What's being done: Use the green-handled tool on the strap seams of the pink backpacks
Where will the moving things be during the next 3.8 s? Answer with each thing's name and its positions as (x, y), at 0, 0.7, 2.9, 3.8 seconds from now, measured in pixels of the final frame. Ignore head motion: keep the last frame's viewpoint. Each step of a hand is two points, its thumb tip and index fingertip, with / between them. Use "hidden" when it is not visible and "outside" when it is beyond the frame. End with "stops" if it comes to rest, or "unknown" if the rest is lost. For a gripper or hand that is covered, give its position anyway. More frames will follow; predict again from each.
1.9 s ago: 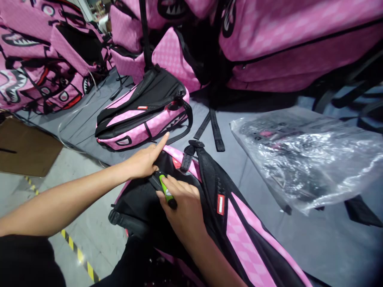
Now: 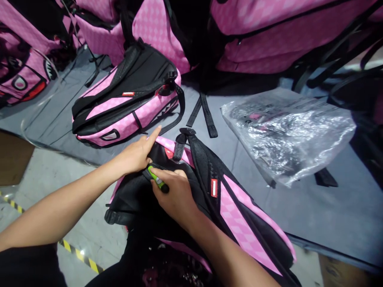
green-handled tool: (157, 179) (161, 179) outside outside
pink and black backpack: (191, 211) (191, 209) (171, 198) (176, 213)
left hand: (149, 160)/(158, 127) (150, 160)/(159, 127) (151, 155)/(153, 129) (162, 154)/(170, 125)
right hand: (156, 180)/(148, 172) (157, 181)/(151, 170) outside/(324, 180) (351, 192)/(339, 189)

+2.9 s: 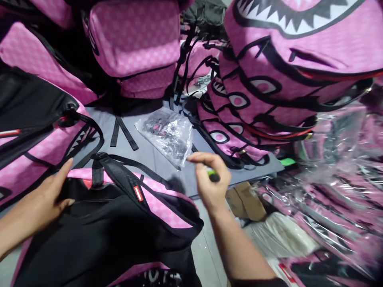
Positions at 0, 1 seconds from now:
green-handled tool: (211, 174) (207, 160)
pink and black backpack: (111, 227) (115, 240)
left hand: (73, 194)/(68, 164) (84, 188)/(85, 155)
right hand: (196, 164)/(181, 161) (195, 161)/(194, 161)

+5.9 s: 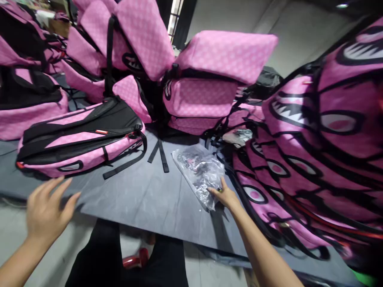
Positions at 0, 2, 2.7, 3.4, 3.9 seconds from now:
green-handled tool: (219, 190) (132, 204) (129, 223) (141, 219) (129, 213)
pink and black backpack: (81, 140) hidden (61, 209) (74, 222) (69, 199)
clear plastic bag of tags: (199, 171) (140, 144) stops
right hand: (207, 186)/(219, 178) (121, 197)/(125, 186) (116, 217)/(124, 209) (129, 216)/(135, 207) (120, 209)/(131, 198)

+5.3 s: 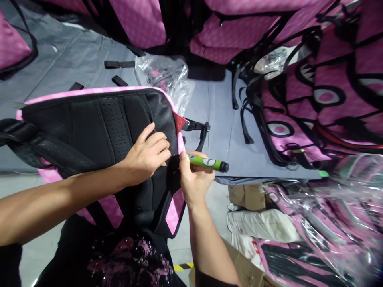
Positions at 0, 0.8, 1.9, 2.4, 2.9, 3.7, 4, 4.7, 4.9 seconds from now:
green-handled tool: (203, 162) (204, 160) (193, 182) (180, 239) (164, 228) (178, 178) (169, 175) (159, 171) (156, 172)
pink and black backpack: (105, 151) (105, 153) (118, 187) (134, 279) (145, 229) (130, 196) stops
left hand: (167, 158)/(165, 155) (166, 157)/(164, 154) (150, 148)/(142, 130) (144, 194)/(133, 185) (138, 159)/(156, 111) (145, 146)/(168, 117) (146, 152)/(179, 119) (141, 145)/(169, 112) (138, 141)/(168, 114)
right hand: (180, 153)/(182, 156) (181, 151)/(182, 156) (177, 166)/(183, 148) (168, 204)/(154, 200) (149, 198)/(137, 197) (160, 175)/(156, 168) (155, 176)/(149, 168) (151, 173)/(147, 168) (147, 172)/(144, 167)

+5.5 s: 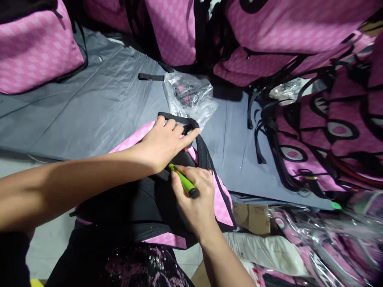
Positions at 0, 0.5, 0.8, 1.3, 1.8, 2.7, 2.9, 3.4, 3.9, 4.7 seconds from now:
green-handled tool: (184, 182) (181, 179) (190, 184) (187, 182) (185, 188) (162, 202) (149, 197) (141, 185) (135, 183) (139, 183)
pink and black backpack: (156, 191) (152, 188) (153, 189) (153, 190) (160, 205) (167, 214) (169, 214) (157, 199) (154, 198) (151, 197)
left hand: (173, 148)/(198, 129) (172, 146)/(195, 129) (172, 145)/(195, 130) (170, 147)/(193, 129) (161, 157)/(186, 127) (116, 169)/(144, 126) (117, 165)/(146, 125) (118, 159)/(144, 124) stops
right hand: (175, 173)/(174, 171) (173, 170)/(171, 169) (177, 170)/(175, 171) (175, 168)/(172, 168) (175, 178)/(173, 176) (149, 197)/(150, 194) (136, 195)/(137, 185) (132, 183)/(126, 176) (128, 182)/(122, 174) (127, 181)/(124, 174)

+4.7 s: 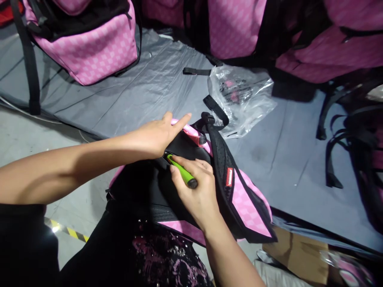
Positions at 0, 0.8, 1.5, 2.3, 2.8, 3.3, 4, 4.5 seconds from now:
green-handled tool: (182, 171) (180, 168) (172, 165) (235, 129) hidden hidden (184, 160) (167, 163)
pink and black backpack: (189, 187) (187, 185) (175, 192) (186, 184) (188, 186) (188, 185) (181, 194) (174, 187)
left hand: (161, 145)/(189, 116) (164, 146)/(188, 116) (160, 141)/(185, 116) (160, 141)/(185, 114) (161, 140)/(184, 113) (162, 141)/(186, 113) (158, 163)/(150, 124) (157, 165)/(153, 128)
right hand: (171, 166)/(168, 159) (172, 164)/(170, 160) (168, 163)/(167, 158) (228, 132)/(227, 125) (214, 125)/(218, 120) (255, 134)/(247, 134) (191, 160)/(182, 161) (169, 159)/(161, 156)

